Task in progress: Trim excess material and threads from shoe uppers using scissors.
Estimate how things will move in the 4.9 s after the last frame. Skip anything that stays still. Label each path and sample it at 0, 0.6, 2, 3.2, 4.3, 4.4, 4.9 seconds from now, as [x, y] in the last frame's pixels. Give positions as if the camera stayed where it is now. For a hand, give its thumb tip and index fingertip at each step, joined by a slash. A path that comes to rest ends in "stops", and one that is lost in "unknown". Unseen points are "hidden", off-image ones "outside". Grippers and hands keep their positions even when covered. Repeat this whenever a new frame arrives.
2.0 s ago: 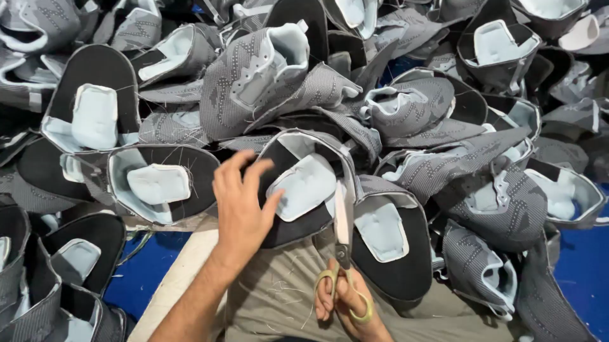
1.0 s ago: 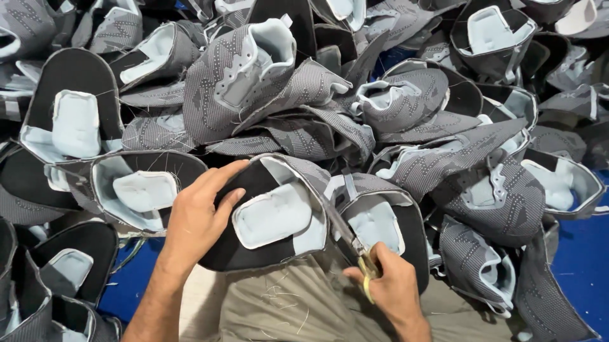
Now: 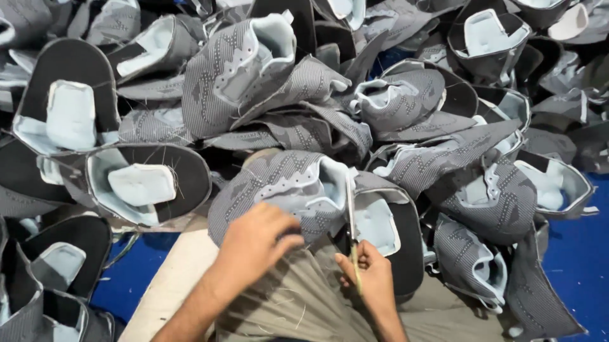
scissors with yellow handles: [353, 241] [352, 235] [347, 247] [447, 320] [323, 234] [324, 235] [282, 266]
gray knit shoe upper: [238, 74] [238, 74] [238, 74] hidden [274, 142] [268, 147] [175, 148]
bunch of gray shoe uppers: [300, 114] [300, 114] [300, 114] hidden [355, 239] stops
left hand: [298, 248]/[293, 229] [251, 158]/[244, 155] [350, 8]/outside outside [274, 150]/[248, 116] [272, 165]/[247, 132] [189, 207]/[174, 218]
right hand: [338, 256]/[352, 265] [335, 255]/[349, 266] [331, 266]/[340, 258] [428, 319]/[432, 306] [308, 255]/[306, 253] [309, 256]/[307, 254] [249, 315]/[246, 299]

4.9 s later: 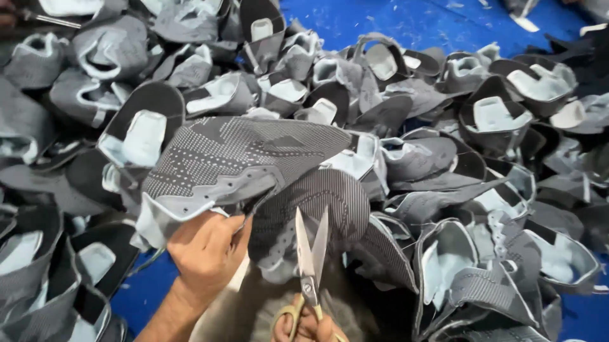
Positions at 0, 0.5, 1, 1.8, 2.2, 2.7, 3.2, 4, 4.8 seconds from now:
scissors with yellow handles: [309, 285] [296, 254] [383, 318] [349, 292] [344, 286] [341, 289] [343, 246] hidden [352, 302]
gray knit shoe upper: [243, 171] [237, 174] [318, 197] [333, 199] [332, 199] [341, 205] [330, 203] [301, 173] [335, 201]
left hand: [248, 215]/[239, 219] [231, 229]/[217, 232] [276, 205]/[288, 195] [327, 227]/[317, 194] [309, 207]/[305, 205] [302, 205]/[297, 204] [299, 200]/[280, 183] [243, 193]/[216, 177] [318, 238]/[308, 207]
right hand: [278, 324]/[273, 315] [310, 266]/[287, 285] [348, 333]/[352, 312] [372, 332]/[335, 323] [376, 325]/[339, 329] [377, 303]/[339, 304] [366, 272]/[335, 284] unknown

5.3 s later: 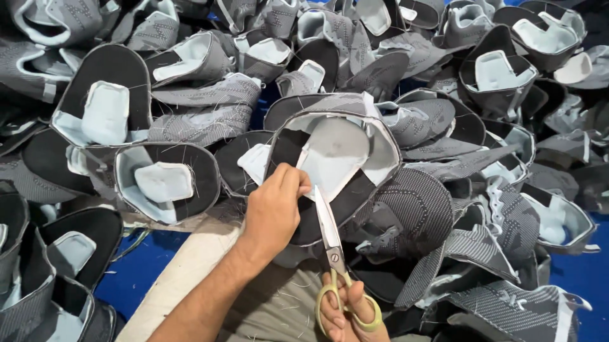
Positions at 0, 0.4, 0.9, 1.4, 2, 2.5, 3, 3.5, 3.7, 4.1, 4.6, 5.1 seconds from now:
scissors with yellow handles: [335, 257] [330, 264] [321, 255] [320, 264] [335, 276] [341, 246] [341, 252] [331, 261] [332, 259] [343, 246] [346, 258] [336, 261]
gray knit shoe upper: [331, 171] [327, 169] [322, 171] [323, 171] [327, 174] [320, 186] [318, 186] [313, 185] [317, 188] stops
left hand: [302, 186]/[299, 184] [285, 192]/[293, 176] [287, 183]/[286, 180] [280, 173]/[280, 148] [325, 160]/[316, 157] [324, 175]/[315, 169] [318, 175]/[311, 170] [291, 164]/[289, 142] [310, 174]/[319, 157] [317, 175]/[316, 172] [330, 186]/[324, 172] [120, 175]/[147, 134]
right hand: [361, 287]/[326, 292] [360, 291]/[319, 294] [347, 280]/[325, 298] [339, 298]/[314, 298] [337, 300]/[324, 293] [359, 280]/[338, 286] [370, 282]/[334, 282] [343, 293]/[325, 295] [344, 291]/[328, 297] [365, 273]/[335, 279] [358, 289]/[339, 296] [333, 282]/[325, 288]

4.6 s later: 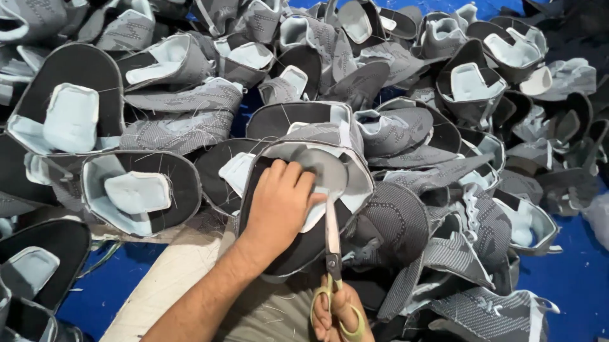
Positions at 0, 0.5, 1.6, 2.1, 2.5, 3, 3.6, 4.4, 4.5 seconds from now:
scissors with yellow handles: [333, 263] [323, 266] [334, 284] [341, 264] [330, 276] [324, 288] [323, 303] [333, 329] [335, 332]
left hand: [319, 193]/[312, 178] [100, 185]/[130, 141] [336, 206]/[334, 193] [285, 188]/[284, 180] [295, 202]/[298, 183] [284, 230]/[273, 226] [280, 266]/[280, 220] [279, 252]/[272, 245] [280, 251]/[272, 244]
right hand: [345, 294]/[326, 301] [319, 287]/[311, 294] [325, 312]/[320, 318] [350, 302]/[329, 295] [324, 305]/[317, 312] [306, 316]/[340, 307] outside/[310, 330] unknown

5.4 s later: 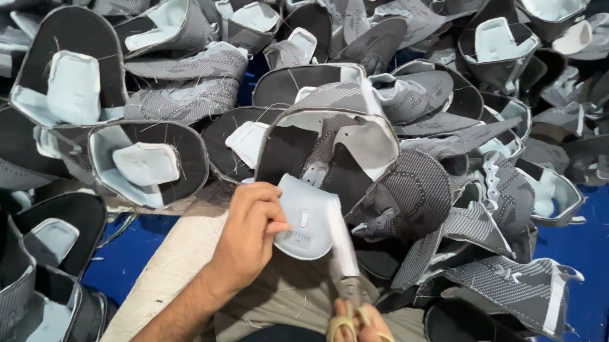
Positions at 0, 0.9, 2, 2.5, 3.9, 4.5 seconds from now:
scissors with yellow handles: [349, 285] [355, 277] [354, 259] [317, 232] [298, 219] [390, 193]
gray knit shoe upper: [325, 166] [321, 173] [266, 135] [203, 147] [211, 172] [299, 194]
left hand: [290, 221]/[279, 216] [272, 173]/[254, 153] [227, 168]/[232, 147] [121, 142]/[155, 140] [133, 175]/[163, 185] [295, 263]/[282, 252]
right hand: [382, 330]/[355, 309] [336, 303]/[339, 295] [328, 281]/[335, 269] [291, 257]/[331, 239] [276, 242]/[315, 236] [377, 217]/[362, 195]

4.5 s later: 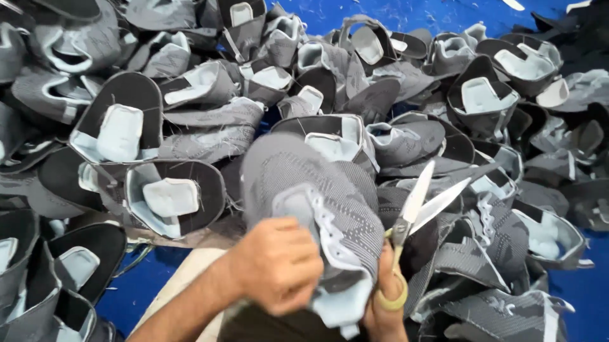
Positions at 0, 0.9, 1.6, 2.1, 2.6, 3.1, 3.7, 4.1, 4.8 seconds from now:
scissors with yellow handles: [401, 230] [391, 268] [340, 293] [321, 324] [369, 295] [378, 255] [378, 251] [380, 245] [357, 316]
gray knit shoe upper: [314, 223] [279, 189] [290, 194] [291, 197] [273, 172] [330, 216] [324, 210] [325, 208] [325, 202]
left hand: [310, 286]/[299, 275] [246, 197]/[232, 173] [263, 210]/[249, 187] [259, 207]/[247, 183] [234, 186]/[217, 159] [273, 236]/[283, 240] [306, 222]/[291, 194] [305, 262]/[308, 256] [311, 244]/[308, 231]
right hand: [388, 253]/[374, 232] [359, 299]/[363, 281] [335, 325]/[335, 292] [337, 340]/[345, 330] [362, 335]/[355, 302] [349, 270]/[357, 270] [345, 260]/[353, 268] [348, 254]/[351, 259] [338, 336]/[370, 338]

